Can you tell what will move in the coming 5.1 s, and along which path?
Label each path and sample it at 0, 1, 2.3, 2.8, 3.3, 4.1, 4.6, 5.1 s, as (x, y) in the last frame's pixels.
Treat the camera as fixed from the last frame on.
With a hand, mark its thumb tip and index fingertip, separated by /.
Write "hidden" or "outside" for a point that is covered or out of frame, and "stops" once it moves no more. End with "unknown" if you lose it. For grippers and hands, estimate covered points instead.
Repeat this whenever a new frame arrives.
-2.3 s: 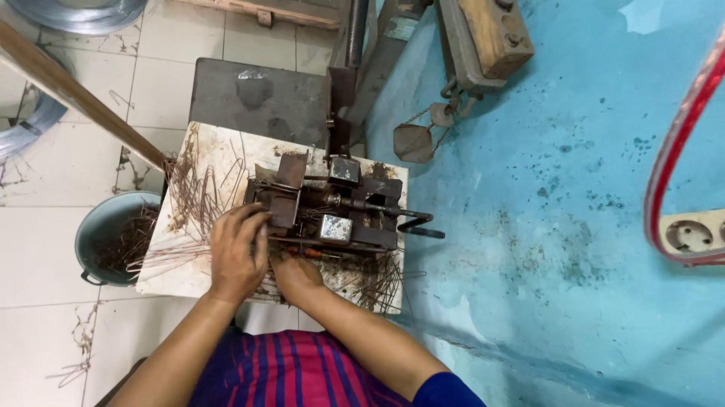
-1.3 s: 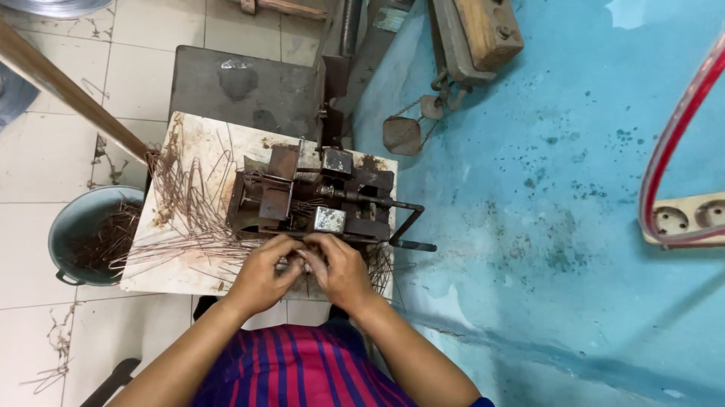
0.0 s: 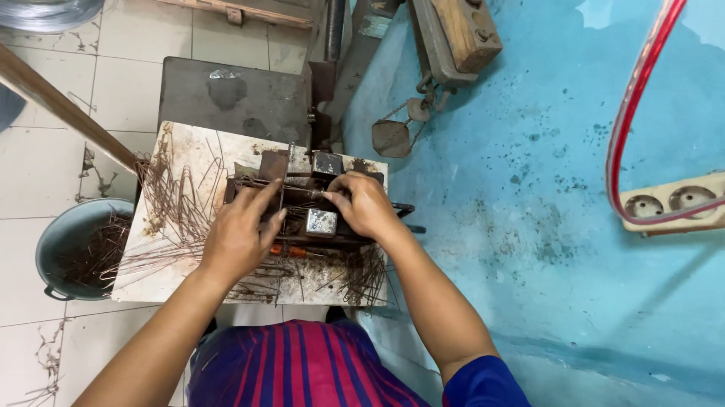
metal crank with black grip: (406, 214) hidden (398, 216) (394, 203) (388, 217) (418, 224) (390, 177) (407, 232)
hinged metal clamp lever with black handle: (328, 63) (328, 63) (328, 63) (328, 63) (328, 63) (338, 51) (327, 210) (329, 215)
thin bent copper-colored wire: (298, 189) (299, 186) (267, 183) (262, 181) (265, 180) stops
left hand: (282, 215)/(278, 185) (296, 220)/(284, 185) (279, 211)/(288, 193) (281, 216)/(294, 178) (288, 210)/(297, 166) (374, 45)/(353, 24) (358, 269)/(343, 262) (360, 270)/(340, 268)
right hand: (328, 195)/(329, 192) (328, 188)/(331, 186) (398, 233)/(413, 214) (390, 214)/(388, 187) (380, 241)/(386, 235) (437, 260)/(437, 245) (395, 170)/(395, 154) (428, 282)/(419, 268)

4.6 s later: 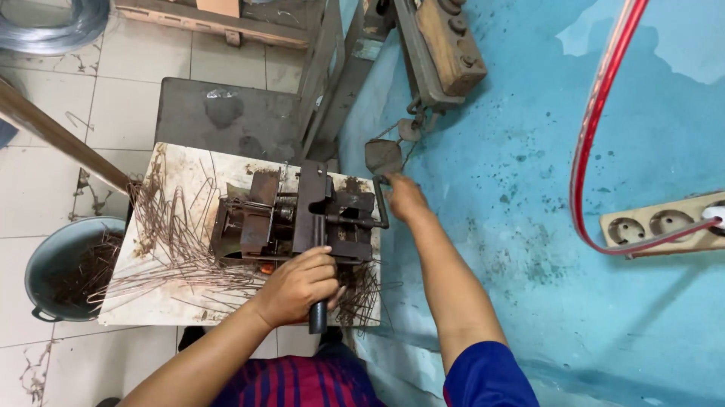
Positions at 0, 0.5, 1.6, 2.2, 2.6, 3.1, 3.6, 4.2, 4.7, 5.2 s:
metal crank with black grip: (381, 201) (394, 258) (378, 208) (393, 188) (378, 256) (405, 204) (409, 267) (396, 254) (391, 244) (391, 244)
hinged metal clamp lever with black handle: (317, 235) (320, 240) (317, 235) (319, 234) (319, 235) (319, 237) (341, 196) (321, 95) stops
left hand: (347, 298)/(332, 291) (349, 299)/(329, 297) (342, 282)/(322, 292) (343, 282)/(324, 293) (343, 281)/(323, 293) (347, 291)/(330, 293) (368, 170)/(344, 187) (311, 149)/(316, 116) (282, 221)/(283, 222) (290, 220)/(285, 225)
right hand: (387, 194)/(386, 177) (417, 311)/(409, 296) (380, 197)/(374, 196) (413, 165)/(417, 149) (378, 302)/(375, 296) (430, 202)/(427, 188) (403, 285)/(433, 312) (378, 283)/(391, 271) (277, 310)/(285, 296) (253, 315)/(260, 303)

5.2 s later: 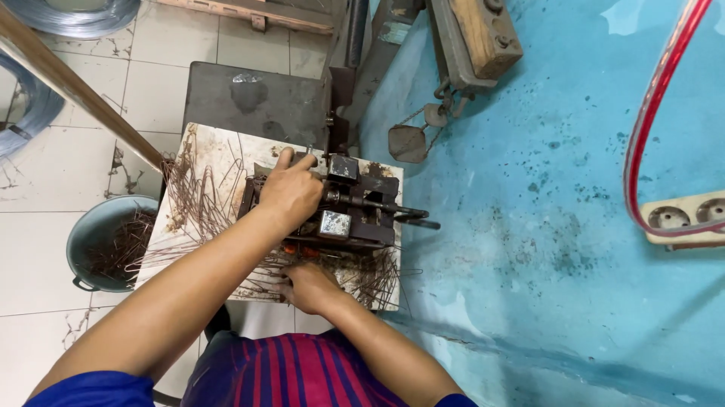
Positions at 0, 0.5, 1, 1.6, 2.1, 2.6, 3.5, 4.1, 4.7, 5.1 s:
left hand: (313, 195)/(307, 200) (320, 193)/(317, 196) (313, 189)/(309, 193) (317, 196)/(313, 200) (305, 196)/(305, 195) (304, 210)/(300, 208) (296, 222)/(299, 213) (259, 242)/(262, 234) (248, 251)/(251, 243) (282, 277)/(288, 262)
right hand: (276, 286)/(282, 276) (270, 290)/(279, 281) (284, 298)/(296, 293) (283, 296)/(298, 295) (276, 285)/(286, 276) (277, 267)/(283, 262) (286, 256)/(288, 258) (280, 264)/(275, 254) (271, 258)/(268, 248) (287, 265)/(290, 245)

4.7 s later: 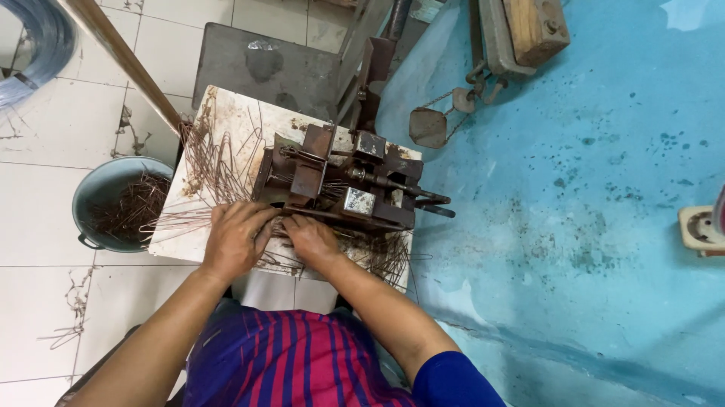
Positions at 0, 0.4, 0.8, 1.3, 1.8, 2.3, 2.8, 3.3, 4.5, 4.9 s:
metal crank with black grip: (433, 203) (433, 203) (433, 203) (433, 203) (433, 203) (433, 203) (435, 204) (428, 194) (456, 225) (447, 157)
hinged metal clamp lever with black handle: (389, 42) (389, 42) (389, 42) (389, 42) (389, 42) (389, 42) (389, 42) (389, 42) (390, 51) (372, 178)
thin bent copper-colored wire: hidden (304, 244) (349, 229) (360, 174) (352, 168) (320, 159) (313, 157) (314, 152) hidden hidden
left hand: (273, 223)/(276, 214) (306, 252)/(311, 238) (347, 212)/(347, 214) (315, 178)/(310, 165) (338, 192)/(339, 161) (334, 187)/(329, 182) (322, 181)/(329, 172) (323, 178)/(346, 142) (440, 17)/outside (415, 228)/(395, 228)
right hand: (288, 232)/(285, 222) (310, 241)/(315, 220) (355, 245)/(354, 237) (404, 193)/(402, 191) (380, 178)/(378, 178) (329, 217)/(335, 218) (426, 220)/(436, 211) (419, 207)/(422, 183) (467, 266)/(468, 251) (462, 130)/(467, 116)

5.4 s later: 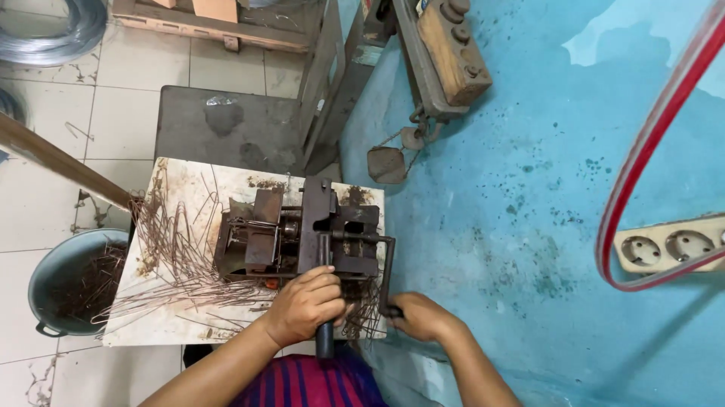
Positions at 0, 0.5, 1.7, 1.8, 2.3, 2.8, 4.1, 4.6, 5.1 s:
metal crank with black grip: (387, 275) (384, 211) (405, 226) (400, 200) (383, 277) (386, 216) (421, 304) (404, 276) (404, 276)
hinged metal clamp lever with black handle: (322, 251) (321, 248) (321, 249) (323, 251) (321, 251) (320, 248) (320, 107) stops
left hand: (353, 306)/(333, 310) (351, 318)/(330, 324) (352, 322)/(332, 324) (354, 323)/(334, 325) (351, 320)/(330, 328) (353, 324)/(332, 325) (311, 144)/(307, 107) (283, 252)/(280, 262) (276, 287)/(291, 263)
right hand: (391, 323)/(388, 315) (390, 194)/(395, 192) (449, 246)/(452, 236) (430, 184)/(440, 170) (401, 332)/(402, 318) (386, 196)/(388, 199) (385, 302)/(403, 292) (366, 308)/(378, 294) (283, 292)/(279, 285)

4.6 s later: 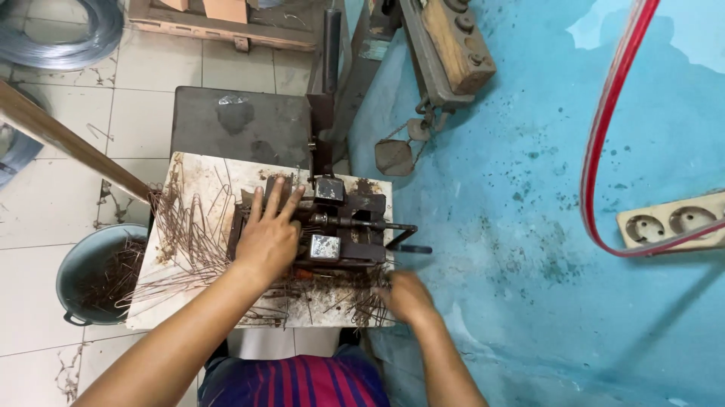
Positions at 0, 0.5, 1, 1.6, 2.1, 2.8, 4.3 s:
thin bent copper-colored wire: hidden hidden hidden hidden hidden (342, 280) (307, 221)
left hand: (293, 235)/(290, 246) (287, 271)/(300, 247) (279, 273)/(295, 249) (281, 277)/(298, 251) (283, 276)/(298, 252) (339, 295)/(340, 289) (293, 250)/(293, 222)
right hand: (374, 293)/(386, 281) (295, 282)/(291, 275) (291, 279)/(286, 272) (281, 281)/(277, 271) (288, 290)/(285, 279) (351, 273)/(353, 263) (335, 223)/(336, 226)

